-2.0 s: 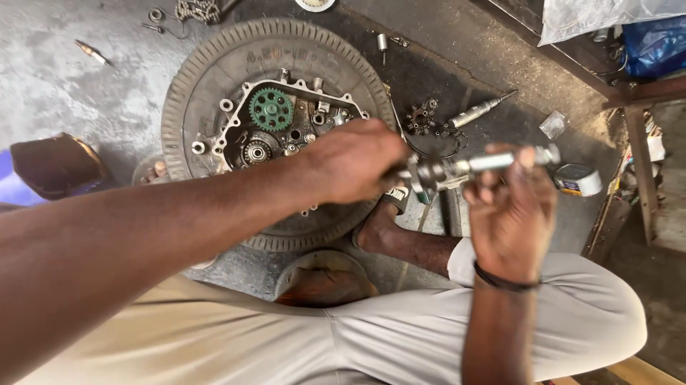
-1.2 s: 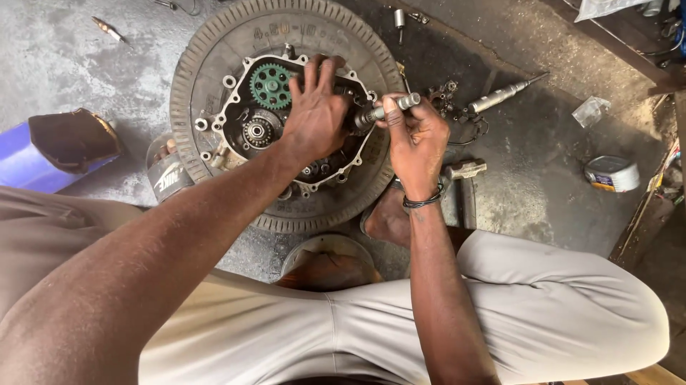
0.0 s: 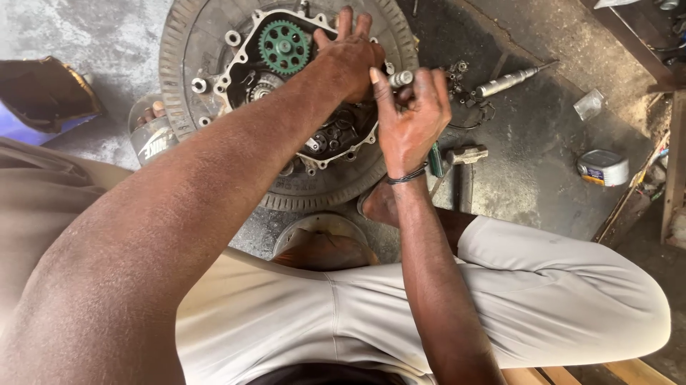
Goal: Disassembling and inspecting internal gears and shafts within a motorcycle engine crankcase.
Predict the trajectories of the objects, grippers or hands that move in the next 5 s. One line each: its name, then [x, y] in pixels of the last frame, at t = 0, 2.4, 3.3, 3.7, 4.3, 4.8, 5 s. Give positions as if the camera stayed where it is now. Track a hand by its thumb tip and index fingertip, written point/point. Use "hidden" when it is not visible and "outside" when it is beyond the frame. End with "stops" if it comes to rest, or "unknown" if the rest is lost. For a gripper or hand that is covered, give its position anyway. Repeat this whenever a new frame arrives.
steel kick-start shaft: [390, 82] [370, 102] [391, 109] [387, 98] [393, 96] [398, 95] [399, 98]
open engine crankcase with green gear: [300, 94] [304, 121] [330, 125] [320, 117] [318, 113] [312, 106] [314, 106]
right hand: [373, 72]/[395, 89] [400, 75]/[387, 117] [433, 75]/[400, 106] [401, 77]/[412, 115] [397, 86]/[402, 115] [386, 85]/[389, 115] [391, 85]/[390, 114]

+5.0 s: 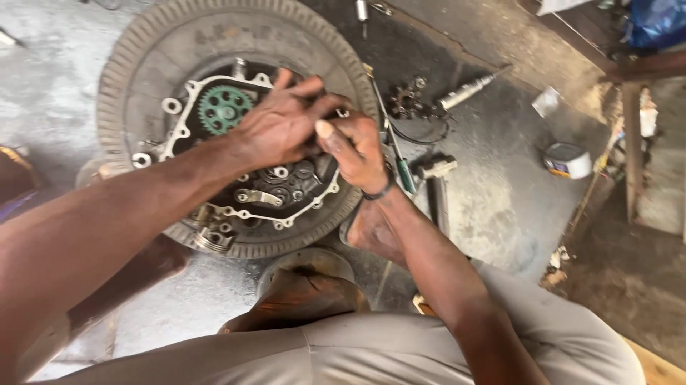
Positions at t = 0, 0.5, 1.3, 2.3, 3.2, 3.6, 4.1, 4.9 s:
steel kick-start shaft: [337, 137] [334, 134] [321, 125] [328, 128] [321, 121] [322, 136] [323, 150] [330, 138]
left hand: [321, 149]/[344, 99] [316, 129]/[355, 93] [314, 139]/[343, 96] [319, 134]/[333, 114] [309, 124]/[328, 112] [300, 135]/[318, 113] [313, 153]/[338, 109] [333, 135]/[328, 105]
right hand: [325, 129]/[333, 151] [331, 123]/[332, 128] [304, 138]/[345, 139] [307, 116]/[329, 132] [313, 102]/[339, 132] [317, 116]/[348, 139] [305, 151]/[340, 155] [311, 130]/[333, 147]

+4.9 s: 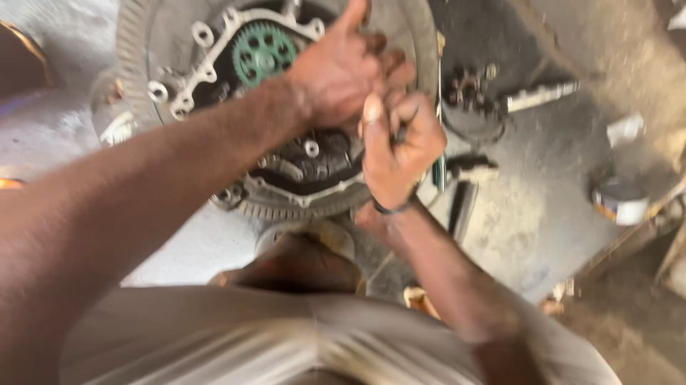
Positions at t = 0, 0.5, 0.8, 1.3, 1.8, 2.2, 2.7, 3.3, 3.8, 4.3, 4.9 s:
steel kick-start shaft: [384, 123] [383, 128] [380, 121] [363, 115] [361, 122] [356, 115] [348, 114] [352, 112] [348, 113] [351, 112] [353, 110]
open engine crankcase with green gear: [287, 112] [281, 111] [278, 109] [292, 110] [307, 105] [301, 102] [304, 101] stops
left hand: [382, 112]/[388, 73] [389, 98]/[397, 57] [388, 86]/[401, 47] [367, 92]/[412, 45] [368, 78]/[396, 21] [364, 82]/[391, 20] [362, 81]/[376, 33] [364, 83]/[369, 41] stops
right hand: [363, 106]/[384, 135] [391, 77]/[391, 117] [393, 75]/[392, 119] [388, 70]/[390, 115] [401, 108]/[393, 112] [404, 112]/[384, 110] [404, 104]/[381, 118] [418, 111]/[397, 116] [407, 111]/[391, 116] [415, 102]/[395, 113] [420, 86]/[396, 124]

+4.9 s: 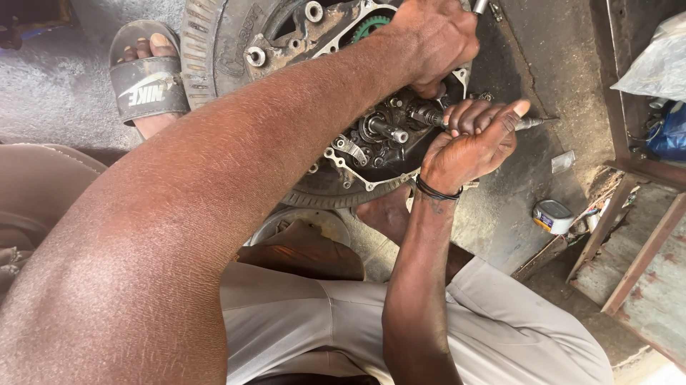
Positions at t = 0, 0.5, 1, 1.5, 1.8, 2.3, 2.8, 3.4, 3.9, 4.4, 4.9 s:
steel kick-start shaft: [446, 119] [443, 113] [453, 114] [456, 118] [453, 114] [453, 119] [456, 113] [467, 118] [455, 110] [473, 108] [463, 113]
open engine crankcase with green gear: [368, 103] [362, 96] [359, 97] [363, 95] [359, 95] [361, 96] [353, 90] [364, 98] [364, 91] [358, 82] [361, 88]
left hand: [431, 95]/[441, 60] [403, 119]/[465, 80] [403, 111]/[484, 95] [406, 117]/[481, 87] [411, 131]/[467, 77] [410, 131]/[454, 75] [399, 115]/[458, 75] [433, 80]/[438, 72] [418, 98]/[446, 61] [426, 87]/[447, 56] [438, 85]/[462, 53]
right hand: [524, 110]/[482, 136] [514, 104]/[476, 136] [513, 108]/[473, 138] [521, 104]/[473, 128] [506, 102]/[474, 138] [516, 97]/[479, 118] [459, 84]/[450, 118] [482, 73]/[460, 114] [454, 80]/[454, 110] [477, 74]/[468, 100] [482, 76]/[456, 102]

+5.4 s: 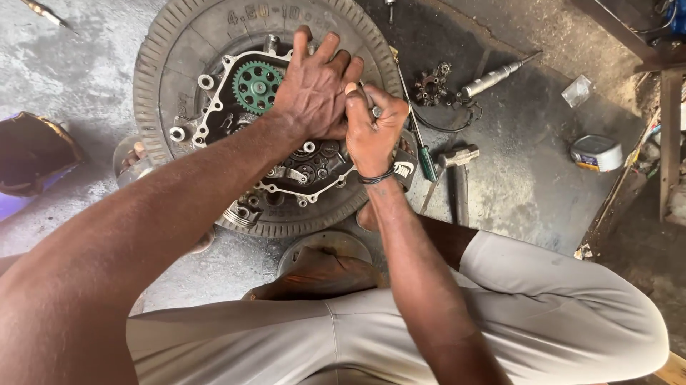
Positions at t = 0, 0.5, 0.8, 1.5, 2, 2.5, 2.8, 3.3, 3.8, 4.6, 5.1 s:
steel kick-start shaft: [367, 115] [361, 113] [362, 114] [363, 125] [357, 137] [354, 128] [353, 127] [346, 125] [343, 126] [352, 141] [354, 137]
open engine crankcase with green gear: [281, 130] [284, 134] [283, 152] [290, 141] [278, 143] [278, 141] [283, 146] [283, 142] [304, 136] [308, 138] [300, 140]
left hand: [350, 112]/[344, 68] [324, 110]/[344, 56] [324, 150]/[326, 128] [335, 133]/[358, 80] [338, 135]/[348, 90] [338, 118]/[346, 87] [347, 107]/[341, 90] [342, 96]/[342, 88] [351, 110]/[360, 90] [350, 146]/[358, 90] [342, 132]/[356, 88]
right hand: [351, 87]/[361, 117] [353, 90]/[362, 117] [352, 98]/[357, 118] [348, 105]/[348, 111] [347, 106]/[357, 135] [348, 100]/[342, 114] [357, 101]/[350, 108] [353, 93]/[352, 124] [351, 95]/[353, 127] [328, 148]/[329, 164] [405, 133]/[397, 129]

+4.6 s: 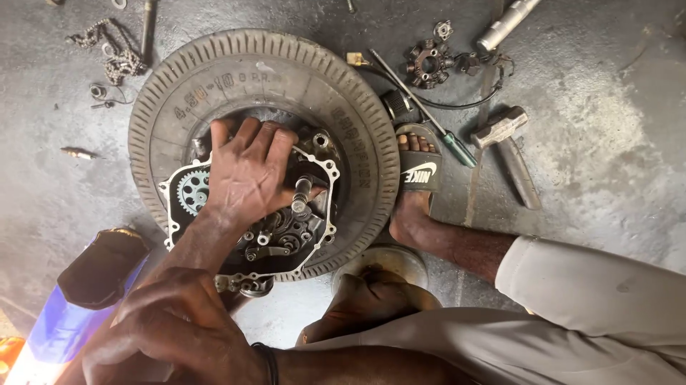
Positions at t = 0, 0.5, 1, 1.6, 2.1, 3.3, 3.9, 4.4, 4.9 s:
steel kick-start shaft: [302, 192] [303, 188] [303, 184] [306, 180] [317, 180] [300, 169] [301, 169] [298, 158] [277, 172]
open engine crankcase with green gear: [249, 212] [243, 215] [230, 229] [242, 224] [238, 220] [228, 221] [227, 220] [229, 212] [213, 220]
left hand: [306, 195]/[286, 136] [293, 183]/[281, 137] [302, 203]/[270, 135] [306, 188]/[276, 133] [287, 171]/[279, 137] [278, 184]/[281, 136] [272, 176]/[259, 131] [277, 172]/[258, 139] [263, 153]/[246, 132]
right hand: [137, 353]/[161, 355] [256, 274]/[261, 253] [303, 195]/[280, 194] [294, 182]/[287, 197] [277, 161]/[286, 186] [262, 165]/[267, 182] [253, 170]/[270, 185] [246, 170]/[262, 170] [235, 182]/[249, 181]

